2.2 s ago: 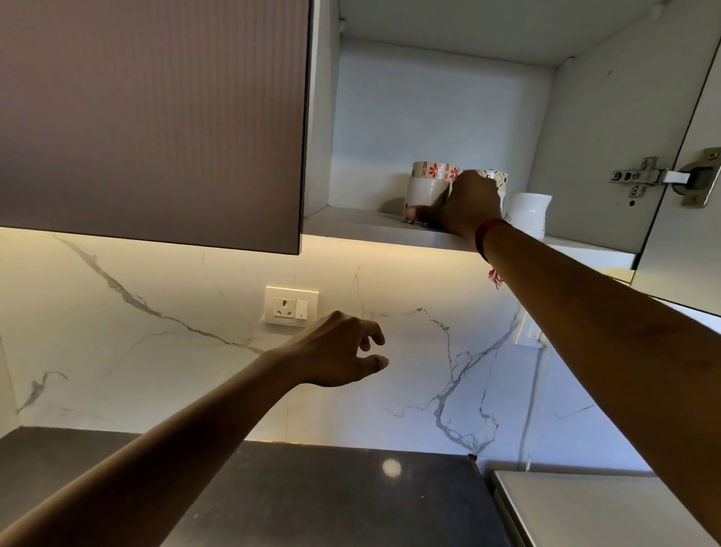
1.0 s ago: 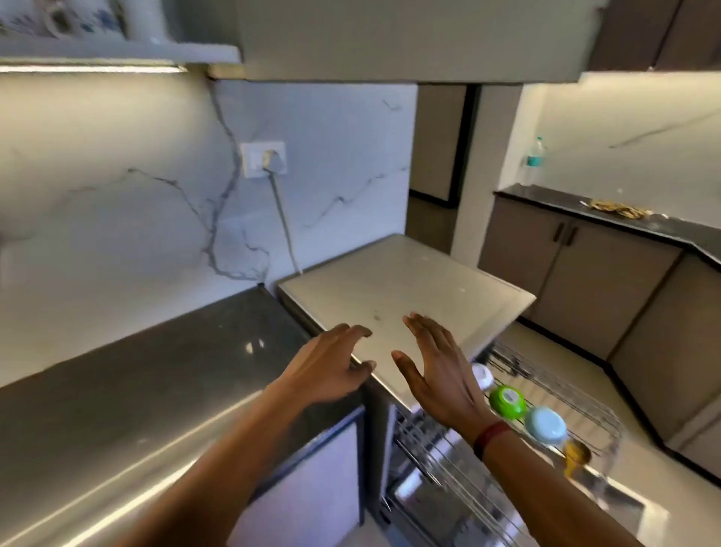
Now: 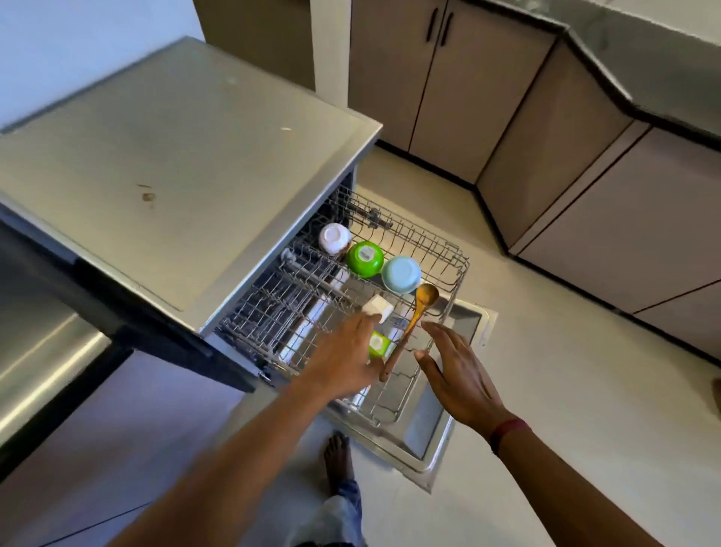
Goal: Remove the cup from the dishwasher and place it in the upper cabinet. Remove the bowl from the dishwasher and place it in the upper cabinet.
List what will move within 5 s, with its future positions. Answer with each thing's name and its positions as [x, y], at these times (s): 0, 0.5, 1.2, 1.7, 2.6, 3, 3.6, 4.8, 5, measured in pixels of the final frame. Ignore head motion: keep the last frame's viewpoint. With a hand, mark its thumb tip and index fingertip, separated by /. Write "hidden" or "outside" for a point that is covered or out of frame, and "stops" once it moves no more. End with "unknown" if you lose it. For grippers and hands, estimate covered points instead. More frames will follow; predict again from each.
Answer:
left hand: [384, 360]/[378, 314] [386, 341]/[377, 305] unknown
right hand: [418, 349]/[422, 322] [408, 333]/[408, 310] unknown

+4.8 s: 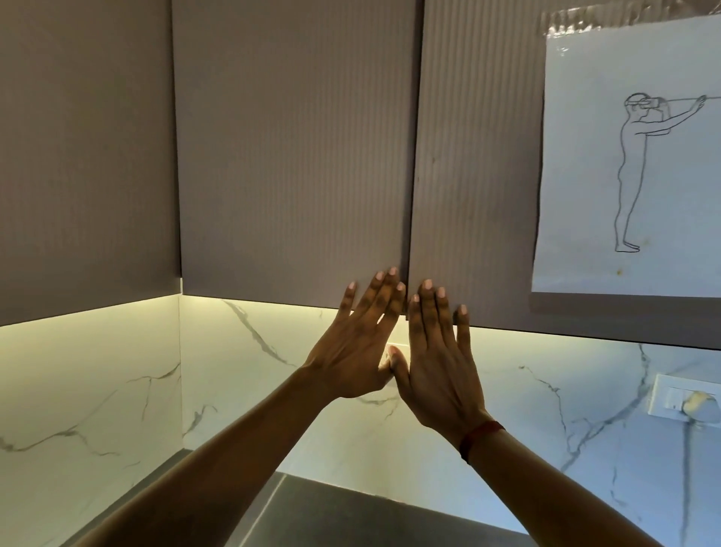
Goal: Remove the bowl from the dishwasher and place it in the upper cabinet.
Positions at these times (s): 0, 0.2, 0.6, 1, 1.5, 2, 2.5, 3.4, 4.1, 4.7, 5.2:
brown cabinet door with taped drawing: [569, 164] [513, 181] stops
plain brown ribbed cabinet door: [295, 152] [295, 152] [295, 152] [295, 152] [291, 166] [233, 146] outside hidden outside outside outside
left hand: [398, 350]/[394, 286] [321, 328]/[311, 269] [224, 298]/[221, 289] [200, 289]/[199, 278] [142, 283]/[173, 278] [84, 313]/[85, 312] [36, 442]/outside unknown
right hand: [390, 344]/[414, 296] [334, 343]/[349, 296] [289, 337]/[287, 289] [281, 334]/[273, 286] [280, 340]/[264, 290] [241, 386]/[243, 309] [169, 463]/[229, 337] unknown

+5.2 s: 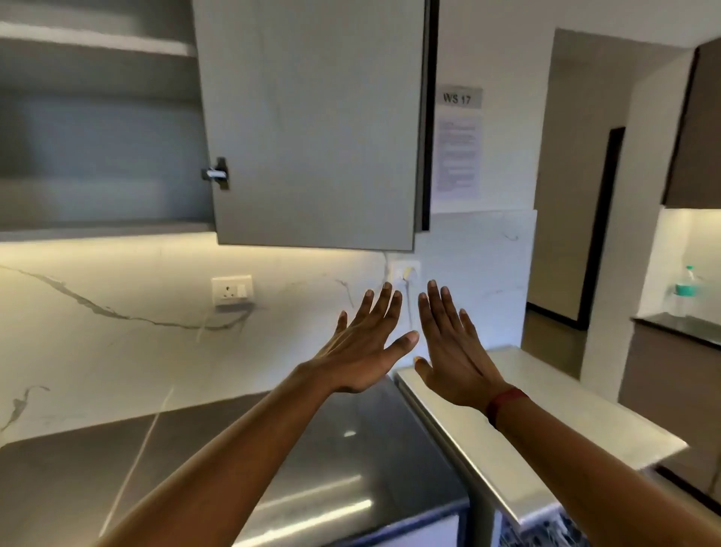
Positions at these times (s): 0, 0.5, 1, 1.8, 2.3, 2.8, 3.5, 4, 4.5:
left hand: [417, 340]/[401, 295] [579, 537]/[557, 465] outside outside outside outside outside outside outside
right hand: [417, 357]/[432, 298] [589, 544]/[616, 481] outside outside outside unknown

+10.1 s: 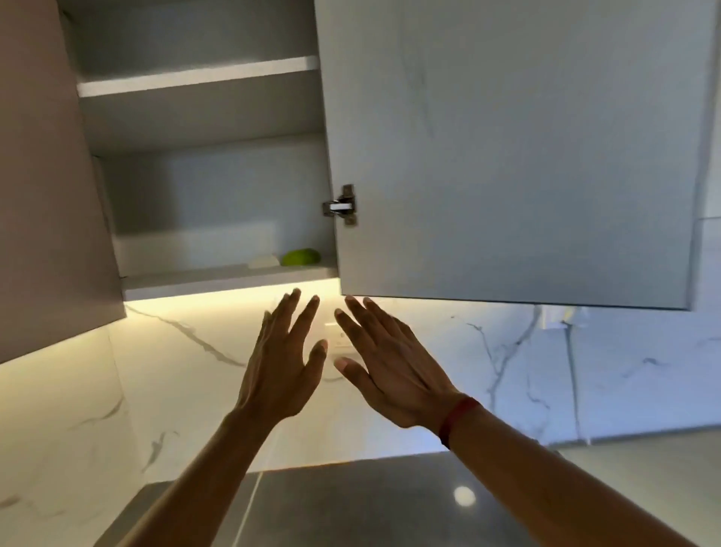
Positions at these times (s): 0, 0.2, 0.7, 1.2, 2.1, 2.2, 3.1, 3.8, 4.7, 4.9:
left hand: [323, 340]/[314, 298] [439, 430]/[424, 370] outside outside outside outside outside outside outside outside
right hand: [341, 356]/[341, 310] [486, 465]/[472, 392] outside unknown

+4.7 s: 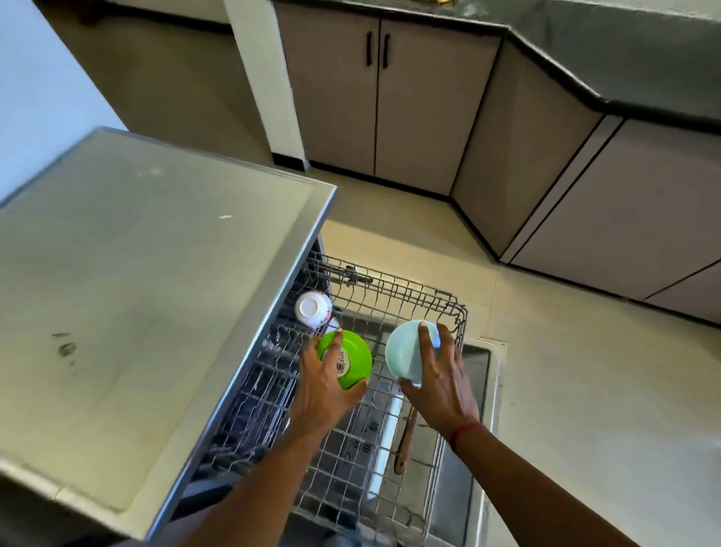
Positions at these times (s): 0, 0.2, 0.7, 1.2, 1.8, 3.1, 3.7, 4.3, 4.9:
round green bowl with sticker: [345, 359] [338, 398] outside outside hidden hidden hidden hidden hidden
round light blue bowl: [411, 351] [415, 375] [330, 443] outside hidden hidden hidden hidden hidden
left hand: [372, 383]/[335, 331] [367, 432]/[329, 367] outside unknown
right hand: [400, 391]/[423, 330] [408, 422]/[432, 353] [330, 517]/[340, 432] outside unknown

